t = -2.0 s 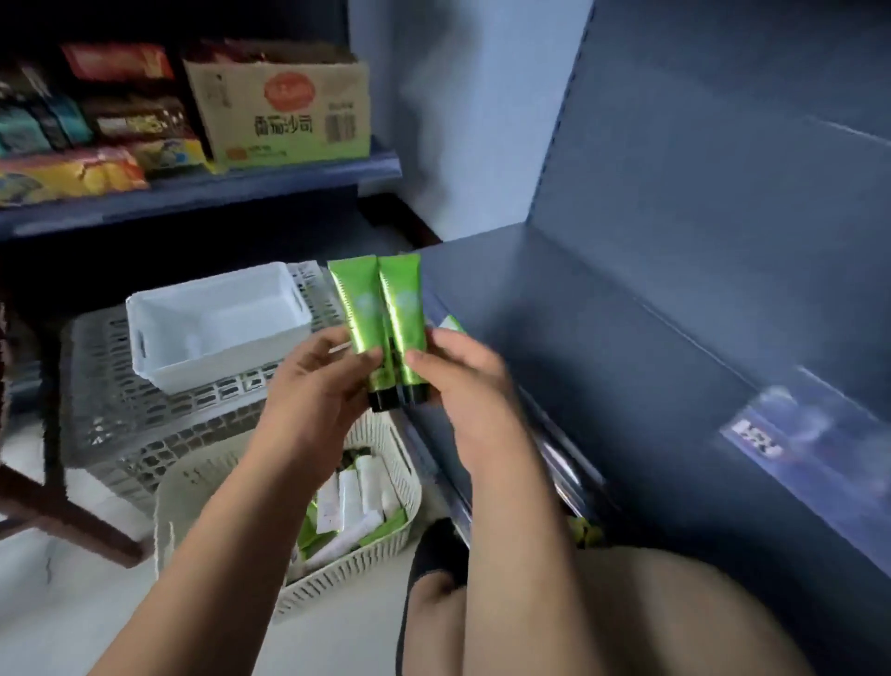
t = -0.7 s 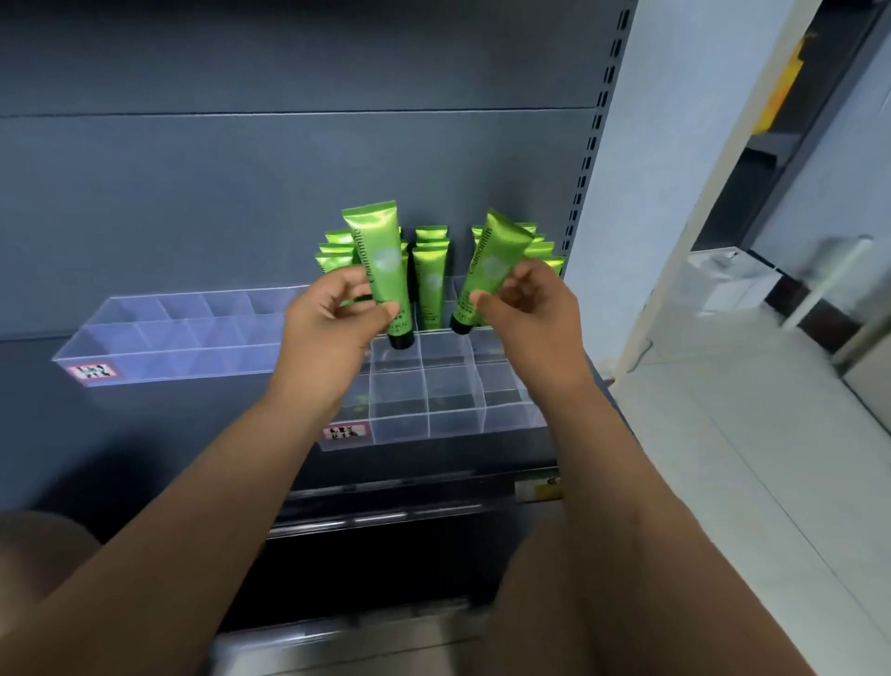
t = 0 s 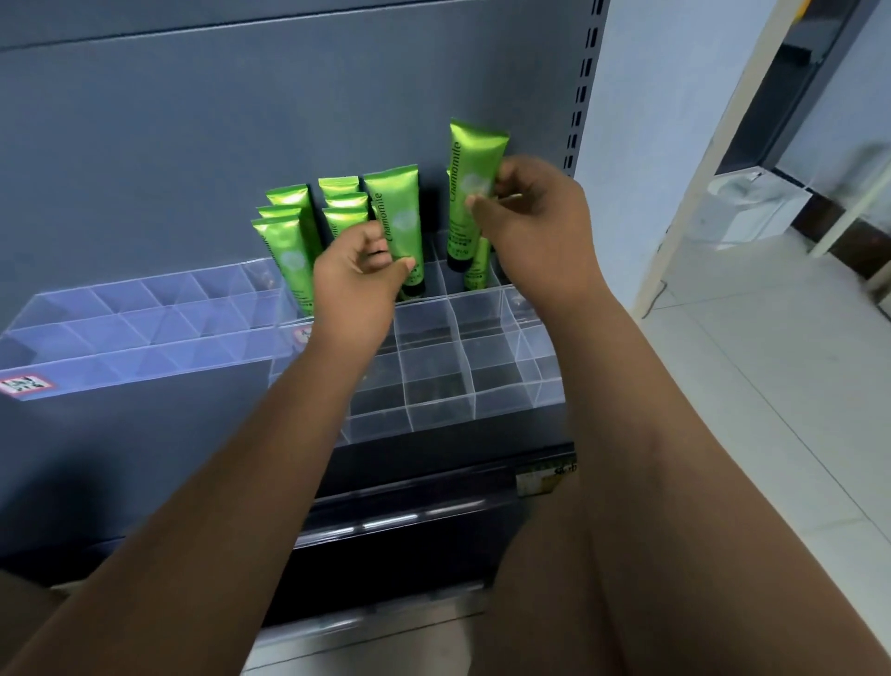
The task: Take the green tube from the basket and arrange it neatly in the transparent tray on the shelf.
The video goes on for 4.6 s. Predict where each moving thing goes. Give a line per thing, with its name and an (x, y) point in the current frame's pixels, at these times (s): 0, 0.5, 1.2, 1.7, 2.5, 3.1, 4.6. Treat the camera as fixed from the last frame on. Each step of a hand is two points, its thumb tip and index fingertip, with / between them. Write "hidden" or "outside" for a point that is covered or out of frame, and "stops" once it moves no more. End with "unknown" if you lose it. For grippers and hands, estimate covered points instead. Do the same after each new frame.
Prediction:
green tube with black cap: (400, 226) (399, 253) (405, 257) (392, 258) (396, 255) (398, 254) (135, 323)
green tube with black cap: (471, 192) (455, 223) (460, 219) (458, 240) (462, 247) (470, 241) hidden
left hand: (412, 263)/(394, 237) (411, 290)/(388, 285) (404, 295)/(387, 296) (396, 293)/(389, 277) (398, 291)/(391, 284) (400, 291)/(387, 272) outside
right hand: (475, 201)/(473, 192) (460, 205)/(484, 219) (481, 192)/(480, 184) (494, 209)/(467, 190) (500, 213)/(475, 200) (504, 208)/(480, 201) outside

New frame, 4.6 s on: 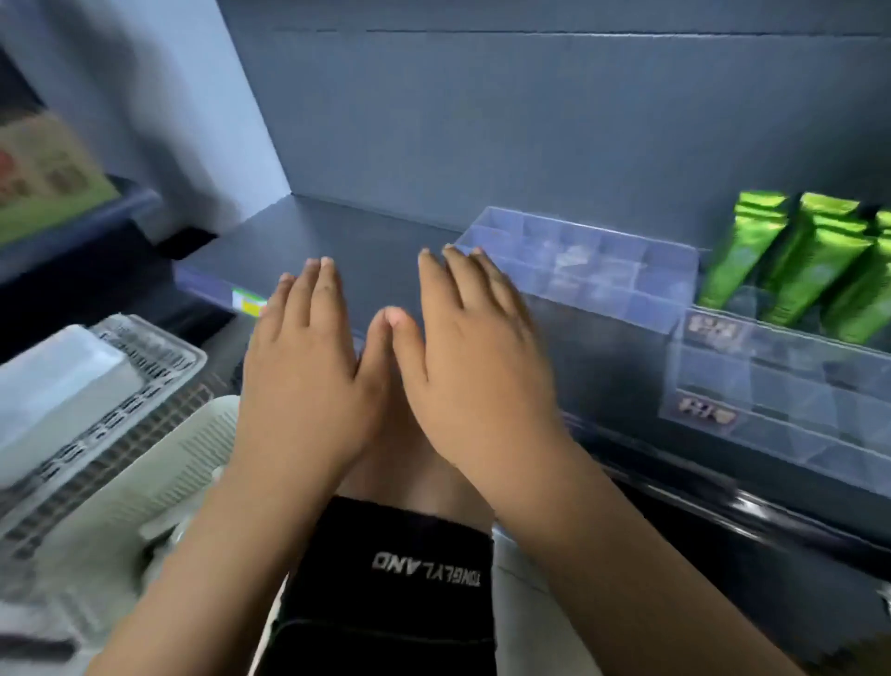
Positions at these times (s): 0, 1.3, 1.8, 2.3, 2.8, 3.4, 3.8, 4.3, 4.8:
green tube with black cap: hidden hidden (125, 559) (165, 557) (69, 428) (248, 198) (663, 166) (799, 216) (768, 239)
green tube with black cap: hidden (204, 516) (202, 514) (200, 512) (152, 391) (408, 198) (765, 204) outside (860, 250)
right hand: (403, 309)/(439, 258) (202, 540)/(210, 542) unknown

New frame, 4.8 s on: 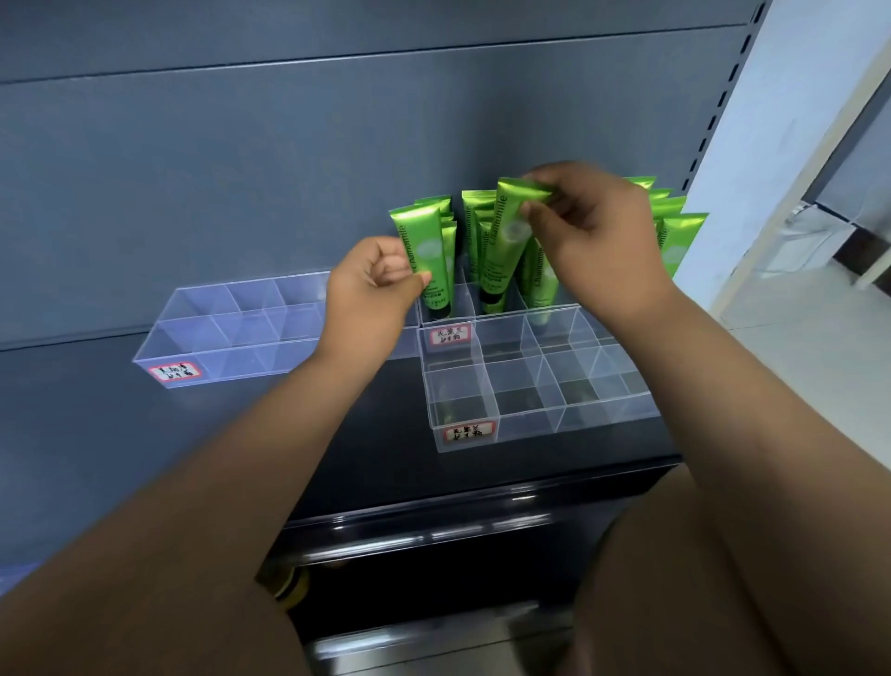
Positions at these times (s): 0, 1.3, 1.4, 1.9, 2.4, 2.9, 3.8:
green tube with black cap: (427, 258) (439, 281) (438, 280) (437, 279) (438, 280) (437, 278) (318, 358)
green tube with black cap: (508, 237) (499, 274) (502, 274) (504, 275) (506, 274) (505, 274) hidden
left hand: (422, 279)/(409, 262) (432, 302)/(420, 291) (431, 302)/(419, 290) (431, 304)/(418, 291) (428, 303)/(422, 293) (436, 297)/(420, 291) outside
right hand: (531, 204)/(521, 182) (511, 251)/(500, 230) (514, 251)/(502, 232) (516, 235)/(502, 233) (528, 233)/(512, 235) (522, 240)/(522, 210) outside

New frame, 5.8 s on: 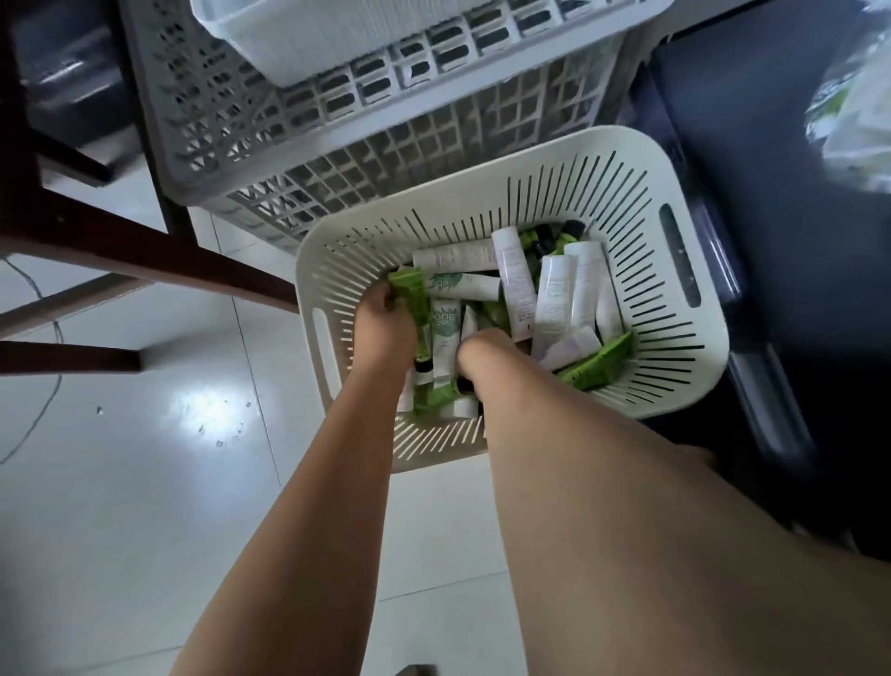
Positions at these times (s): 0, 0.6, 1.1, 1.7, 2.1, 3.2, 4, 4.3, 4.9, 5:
green tube with black cap: (415, 318) (412, 335) (405, 344) (430, 273) hidden hidden hidden hidden hidden hidden
green tube with black cap: hidden hidden (452, 358) (500, 278) hidden hidden hidden hidden hidden hidden
left hand: (393, 308)/(403, 284) (388, 301)/(410, 308) (408, 311)/(410, 311) (449, 249)/(440, 229) unknown
right hand: (471, 348)/(474, 348) (430, 371)/(442, 374) (446, 336)/(446, 342) (488, 239)/(492, 250) unknown

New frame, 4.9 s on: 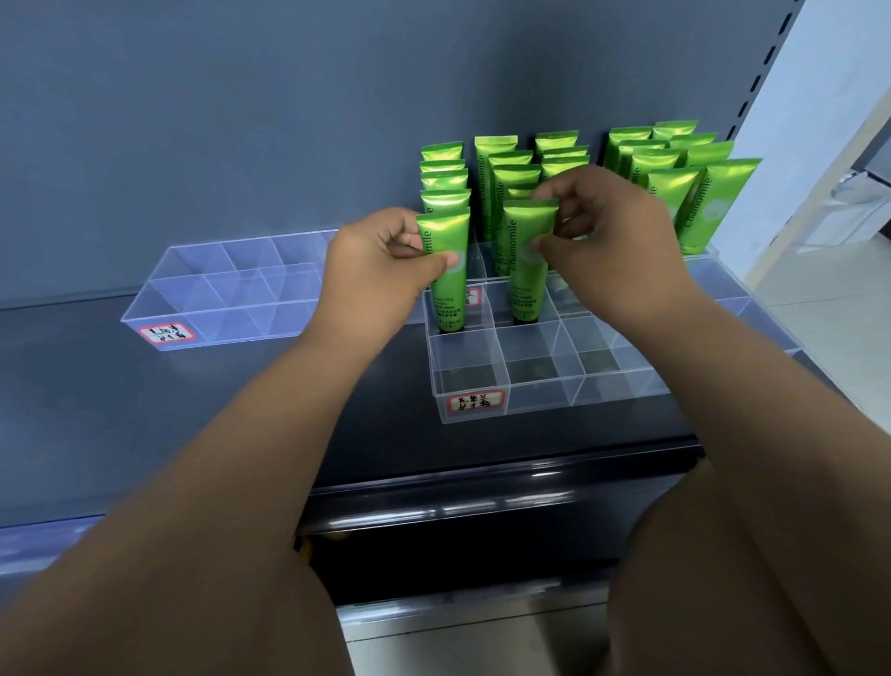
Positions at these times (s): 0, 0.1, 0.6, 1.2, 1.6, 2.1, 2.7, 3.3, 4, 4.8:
green tube with black cap: (447, 268) (445, 269) (446, 269) (447, 270) (444, 241) stops
green tube with black cap: (528, 259) (532, 259) (530, 260) (532, 259) (531, 259) (565, 271) stops
left hand: (453, 259)/(419, 258) (451, 258)/(419, 252) (453, 261)/(410, 265) (451, 267)/(409, 270) (423, 248)/(398, 245) (273, 310)/(197, 243) outside outside outside outside
right hand: (537, 244)/(536, 198) (544, 242)/(539, 192) (549, 239)/(535, 196) (555, 239)/(538, 190) (546, 231)/(536, 188) (364, 273)/(385, 186) outside outside outside outside

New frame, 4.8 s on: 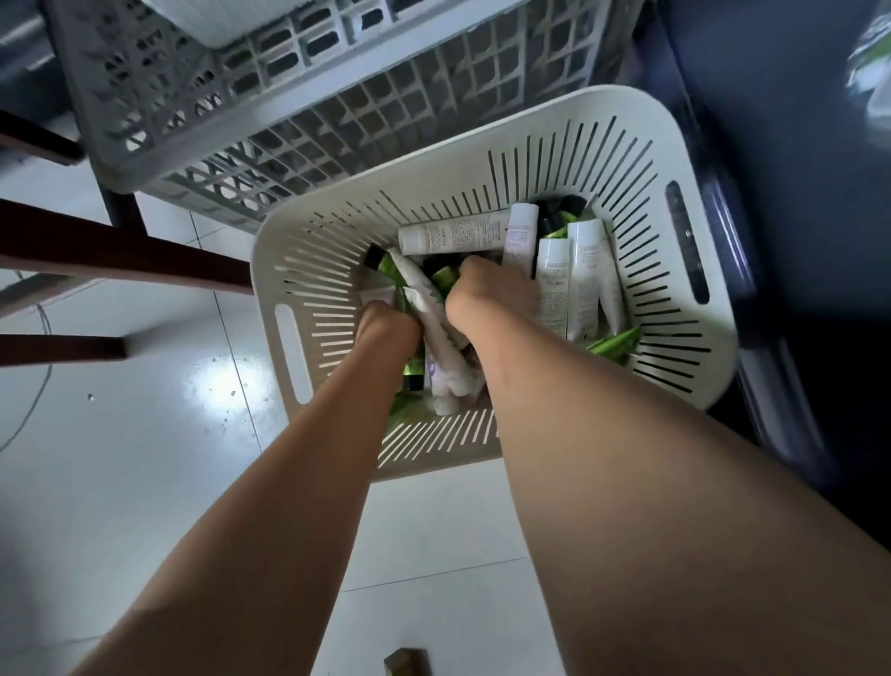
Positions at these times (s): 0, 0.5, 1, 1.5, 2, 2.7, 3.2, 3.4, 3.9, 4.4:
green tube with black cap: (411, 342) (372, 308) hidden hidden hidden hidden hidden hidden hidden hidden
green tube with black cap: (445, 279) (497, 279) hidden hidden hidden hidden hidden hidden hidden hidden
left hand: (395, 316)/(393, 314) (394, 296)/(385, 301) unknown
right hand: (476, 293)/(472, 279) (497, 268)/(526, 222) unknown

